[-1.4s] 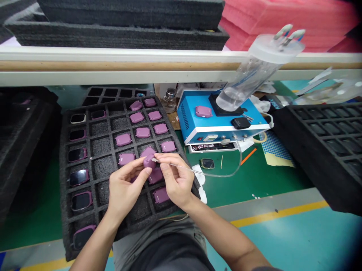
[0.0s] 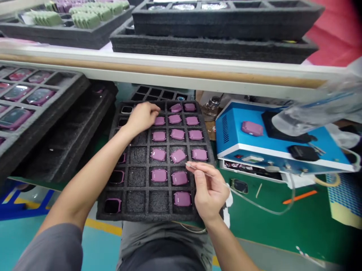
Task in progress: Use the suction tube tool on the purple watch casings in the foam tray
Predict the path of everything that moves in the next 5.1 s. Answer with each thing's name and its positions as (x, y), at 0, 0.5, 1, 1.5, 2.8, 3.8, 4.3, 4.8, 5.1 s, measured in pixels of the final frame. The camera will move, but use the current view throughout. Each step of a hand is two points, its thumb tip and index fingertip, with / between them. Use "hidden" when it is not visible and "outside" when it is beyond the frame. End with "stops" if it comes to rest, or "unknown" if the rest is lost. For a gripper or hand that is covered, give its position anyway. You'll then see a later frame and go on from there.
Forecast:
clear suction tube with nozzle: (255, 203) (261, 203) (249, 199) (246, 197) (249, 193) (252, 194) (254, 195) (253, 207) (251, 210)
purple watch casing: hidden (164, 132) (184, 161) (184, 161) (182, 157) (182, 158) (181, 158) (159, 107) (159, 108)
left hand: (155, 112)/(158, 112) (163, 130)/(164, 126) (184, 166)/(183, 159) (184, 167)/(183, 160) (183, 165)/(181, 157) (185, 165)/(181, 157) (186, 165)/(182, 157) (158, 104)/(162, 108) (142, 122)/(145, 117)
right hand: (197, 171)/(194, 169) (204, 172)/(202, 169) (198, 169)/(194, 167) (198, 170)/(195, 167) (197, 167)/(194, 165) (198, 166)/(194, 164) (198, 166)/(194, 164) (196, 173)/(192, 171) (198, 176)/(195, 174)

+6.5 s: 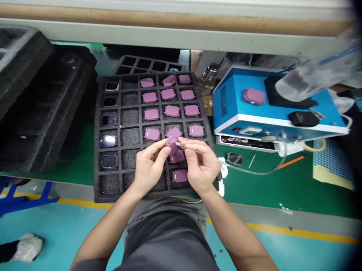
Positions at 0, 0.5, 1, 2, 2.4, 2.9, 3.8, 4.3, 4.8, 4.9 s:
clear suction tube with nozzle: (243, 170) (241, 168) (244, 165) (249, 163) (249, 163) (253, 170) (247, 172) (246, 172) (241, 167) (241, 166)
purple watch casing: (172, 145) (173, 145) (171, 143) (170, 142) (170, 142) (170, 145) (160, 177) stops
purple watch casing: (109, 161) (109, 161) (109, 161) (109, 161) (109, 161) (109, 161) (147, 153) (172, 148) stops
left hand: (171, 147)/(172, 140) (172, 147)/(173, 139) (171, 146)/(171, 138) (172, 145)/(171, 137) (172, 144)/(171, 138) (165, 151)/(169, 142) (115, 165)/(118, 157) (170, 148)/(170, 140) stops
right hand: (187, 150)/(184, 147) (186, 149)/(184, 147) (187, 146)/(183, 145) (188, 144)/(184, 143) (189, 144)/(183, 144) (193, 150)/(188, 149) (195, 152)/(195, 149) (189, 152)/(188, 150) (187, 150)/(184, 149) (187, 150)/(184, 149)

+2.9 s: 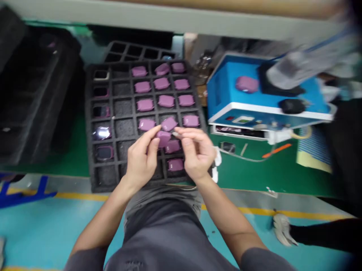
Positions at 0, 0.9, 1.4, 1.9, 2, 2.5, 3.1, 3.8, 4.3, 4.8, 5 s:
clear suction tube with nozzle: (239, 157) (233, 159) (232, 159) (228, 155) (228, 154) (229, 154) (235, 150) (237, 150) (235, 150) (241, 159) (227, 165)
purple watch casing: (163, 139) (154, 170) stops
purple watch casing: (104, 153) (140, 146) (165, 141) (165, 140) (165, 140) (164, 138) (164, 134) (164, 133) (163, 133) (159, 139) (131, 179)
left hand: (157, 144)/(161, 135) (107, 160)/(111, 152) (162, 141)/(163, 134) (163, 141)/(163, 134) (164, 141)/(163, 134) (163, 141)/(163, 133) (161, 138)/(160, 131) (161, 138)/(160, 131) (161, 138)/(160, 131) (153, 146)/(153, 135) (128, 177)/(138, 167)
right hand: (184, 142)/(180, 141) (186, 143)/(187, 141) (181, 144)/(179, 142) (179, 142)/(176, 141) (179, 142)/(176, 141) (178, 141)/(175, 140) (179, 138)/(174, 137) (178, 137)/(175, 136) (178, 137)/(174, 136) (184, 142)/(181, 141) (182, 147)/(180, 145)

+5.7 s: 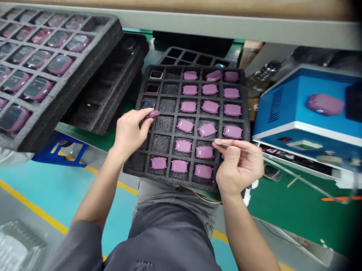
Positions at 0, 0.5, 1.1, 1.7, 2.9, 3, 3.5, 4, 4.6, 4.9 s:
clear suction tube with nozzle: (291, 172) (290, 170) (287, 169) (292, 165) (301, 167) (301, 166) (302, 167) (285, 173) (290, 171) (296, 174)
purple watch casing: (153, 114) (206, 134) (206, 135) (204, 133) (206, 131) (206, 130) (208, 130) (163, 142) (165, 138) (165, 138)
purple watch casing: (148, 104) (148, 104) (148, 104) (148, 104) (148, 104) (148, 104) (148, 104) (148, 104) (152, 100) (180, 115)
left hand: (156, 121)/(160, 114) (207, 141)/(206, 130) (207, 142)/(206, 130) (205, 140)/(203, 129) (208, 139)/(205, 126) (207, 139)/(205, 126) (208, 139)/(205, 126) (163, 140)/(170, 137) (153, 102)/(155, 100) (174, 117)/(179, 110)
right hand: (231, 146)/(230, 143) (223, 143)/(221, 140) (223, 143)/(221, 139) (222, 140)/(219, 137) (226, 137)/(221, 135) (225, 137)/(221, 135) (225, 137)/(221, 134) (226, 145)/(223, 143) (226, 146)/(226, 143) (229, 145)/(227, 142)

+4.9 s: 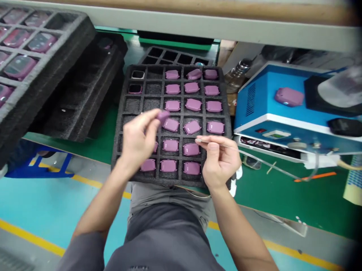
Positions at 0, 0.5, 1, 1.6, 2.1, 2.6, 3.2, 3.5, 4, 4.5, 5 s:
purple watch casing: (163, 117) (191, 134) (187, 131) (190, 133) (189, 134) (187, 131) (187, 131) (187, 132) (186, 132) (167, 122) (149, 123)
left hand: (157, 119)/(161, 112) (190, 137)/(190, 125) (191, 137)/(182, 128) (195, 141)/(190, 128) (194, 142)/(190, 128) (194, 138)/(188, 125) (195, 137)/(186, 125) (196, 138)/(187, 126) (194, 138)/(186, 126) (166, 127)/(164, 113) (133, 99)/(141, 92)
right hand: (211, 143)/(209, 140) (207, 141)/(205, 138) (215, 142)/(212, 139) (210, 140)/(208, 136) (209, 140)/(208, 137) (209, 137)/(207, 133) (209, 136)/(205, 133) (209, 137)/(205, 134) (208, 137)/(204, 134) (211, 142)/(208, 139) (205, 145)/(202, 143)

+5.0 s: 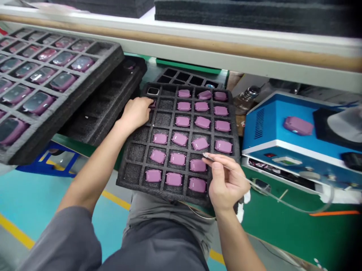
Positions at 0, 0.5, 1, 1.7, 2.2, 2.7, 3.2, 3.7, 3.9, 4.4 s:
clear suction tube with nozzle: (277, 198) (286, 204) (290, 194) (278, 187) (278, 185) (293, 185) (296, 186) (297, 186) (298, 185) (269, 195)
purple watch casing: (152, 105) (154, 97) (210, 148) (208, 147) (207, 147) (208, 146) (209, 145) (209, 145) (209, 145) (172, 127)
left hand: (148, 111)/(155, 105) (154, 101)/(156, 98) (207, 152)/(206, 145) (205, 154)/(205, 144) (205, 154)/(206, 145) (205, 152)/(202, 142) (206, 151)/(203, 142) (207, 151)/(203, 143) (207, 151)/(202, 143) (170, 125)/(178, 119)
right hand: (214, 163)/(212, 161) (217, 163)/(215, 160) (224, 160)/(223, 156) (221, 158)/(220, 155) (220, 158)/(218, 154) (222, 154)/(219, 151) (223, 154)/(219, 151) (223, 153)/(218, 151) (223, 154)/(218, 151) (202, 183)/(198, 165)

